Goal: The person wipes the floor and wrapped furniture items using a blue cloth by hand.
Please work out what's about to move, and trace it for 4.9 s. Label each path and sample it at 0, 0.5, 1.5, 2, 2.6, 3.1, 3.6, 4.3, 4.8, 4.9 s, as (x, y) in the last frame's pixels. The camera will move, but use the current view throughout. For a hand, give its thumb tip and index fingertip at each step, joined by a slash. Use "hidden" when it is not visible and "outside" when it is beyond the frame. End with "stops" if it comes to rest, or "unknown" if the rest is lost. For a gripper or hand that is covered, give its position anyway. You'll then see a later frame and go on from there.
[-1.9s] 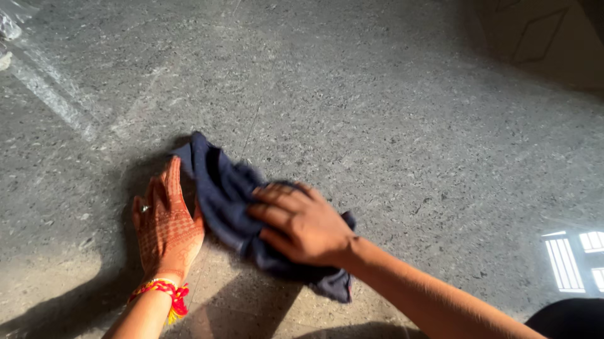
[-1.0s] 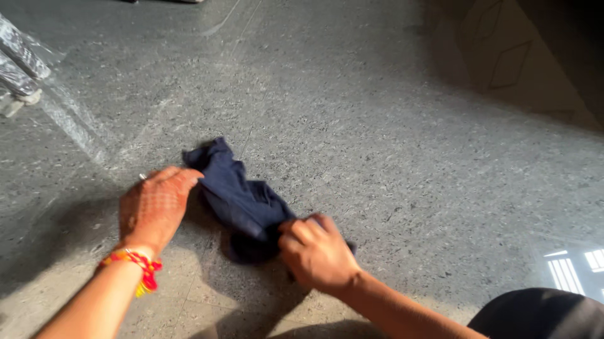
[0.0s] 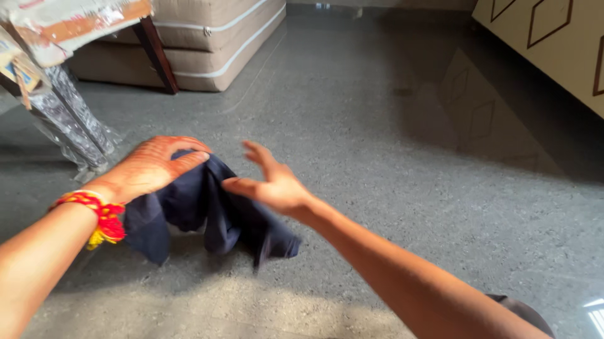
dark blue cloth: (206, 207) (192, 206) (48, 141) outside outside outside outside outside outside outside
left hand: (201, 159)/(203, 154) (184, 162)/(182, 150) outside outside outside outside outside outside outside outside
right hand: (232, 187)/(248, 145) (243, 195)/(249, 188) (88, 152)/(145, 151) outside outside outside outside outside outside outside

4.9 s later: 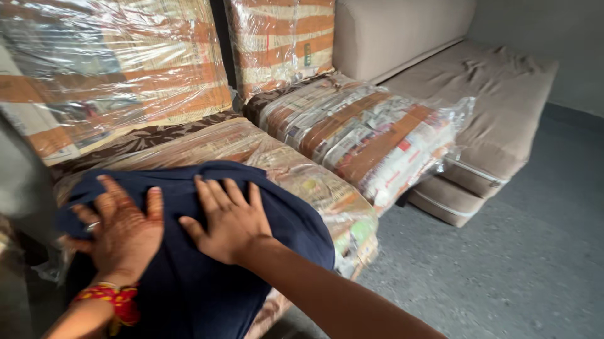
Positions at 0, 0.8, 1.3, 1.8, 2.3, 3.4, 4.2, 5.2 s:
dark blue cloth: (189, 252) (207, 216) (265, 206) (211, 221) (200, 218) (193, 247) outside outside
left hand: (158, 192)/(102, 180) (201, 165)/(191, 156) (270, 170)/(265, 161) (196, 183)/(195, 184) (174, 194)/(159, 188) (167, 229)/(154, 203) outside outside
right hand: (187, 223)/(206, 179) (223, 161)/(222, 147) (288, 167)/(293, 155) (218, 191)/(219, 178) (205, 192)/(202, 174) (197, 217)/(196, 197) outside outside

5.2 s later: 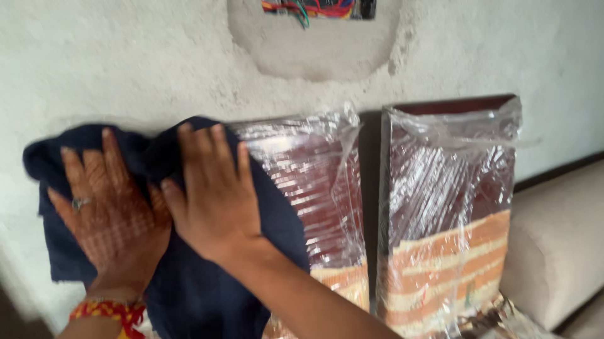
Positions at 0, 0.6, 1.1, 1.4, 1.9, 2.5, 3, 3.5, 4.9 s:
dark blue cloth: (179, 240) (261, 218) (195, 232) (185, 252) (252, 276) outside outside outside outside
left hand: (158, 181)/(105, 134) (242, 165)/(221, 133) (185, 170)/(168, 141) (141, 190)/(117, 165) (252, 236)/(243, 196) (109, 297)/(50, 252) outside outside outside
right hand: (167, 184)/(192, 127) (290, 159)/(306, 124) (209, 170)/(222, 138) (196, 204)/(182, 166) (275, 224)/(293, 196) (145, 304)/(150, 262) outside outside outside

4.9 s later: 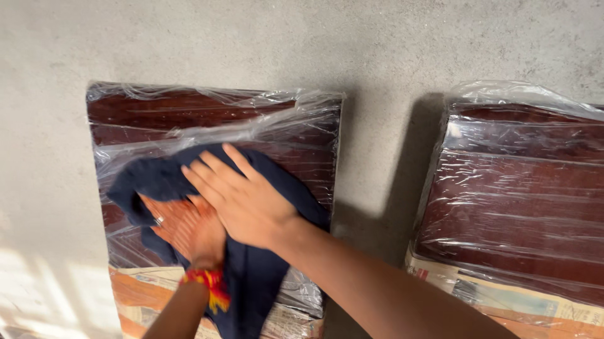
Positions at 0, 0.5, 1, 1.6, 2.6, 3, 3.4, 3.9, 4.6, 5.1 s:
dark blue cloth: (231, 231) (248, 115) (254, 203) (256, 135) (232, 150) (223, 238) (173, 274) (174, 311) (241, 301) (282, 282)
left hand: (193, 192)/(156, 179) (211, 29)/outside (226, 155)/(197, 130) (221, 88)/(187, 72) (199, 110)/(161, 106) (198, 211)/(179, 207) (135, 257)/(78, 248) (125, 338)/(91, 323) outside/(181, 325) (240, 305)/(221, 282)
right hand: (216, 203)/(188, 166) (242, 50)/outside (240, 176)/(213, 140) (245, 84)/(233, 46) (231, 103)/(212, 62) (218, 205)/(196, 180) (216, 268)/(193, 244) (240, 306)/(226, 274) (273, 313)/(278, 270) outside/(286, 318)

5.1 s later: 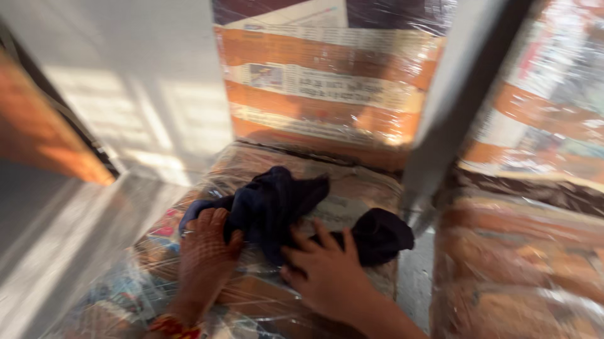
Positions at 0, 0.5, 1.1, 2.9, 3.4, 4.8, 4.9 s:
dark blue cloth: (283, 215) (259, 282) (333, 161) (374, 326) (341, 324) hidden hidden
left hand: (240, 230)/(224, 207) (169, 268)/(164, 224) (261, 146)/(259, 134) (311, 306)/(321, 275) (351, 296)/(372, 271) unknown
right hand: (284, 272)/(283, 249) outside (318, 184)/(325, 161) outside outside unknown

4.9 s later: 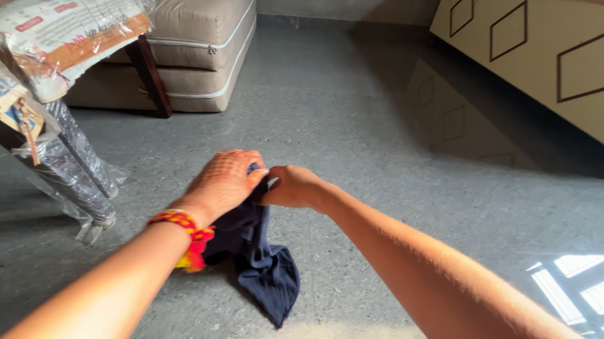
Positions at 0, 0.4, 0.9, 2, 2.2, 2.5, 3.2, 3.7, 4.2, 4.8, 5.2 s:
dark blue cloth: (253, 240) (251, 251) (271, 226) (316, 194) (319, 175) (300, 169) (317, 190) (330, 199) (295, 194) (306, 205) (300, 202)
left hand: (265, 169)/(260, 168) (269, 187)/(261, 179) (280, 140)/(280, 138) (291, 114)/(288, 104) (282, 98)/(282, 92) (256, 107)/(257, 101) (281, 141)/(288, 130) (351, 150)/(344, 138) (291, 143)/(289, 128) (309, 136)/(309, 146) (295, 153)/(284, 149)
right hand: (261, 207)/(264, 186) (275, 194)/(270, 184) (285, 178)/(288, 178) (330, 146)/(331, 136) (358, 137)/(356, 128) (365, 148)/(377, 142) (394, 132)/(392, 124) (343, 141)/(337, 133) (315, 159)/(318, 141) (319, 128)/(312, 132) (298, 138)/(296, 142)

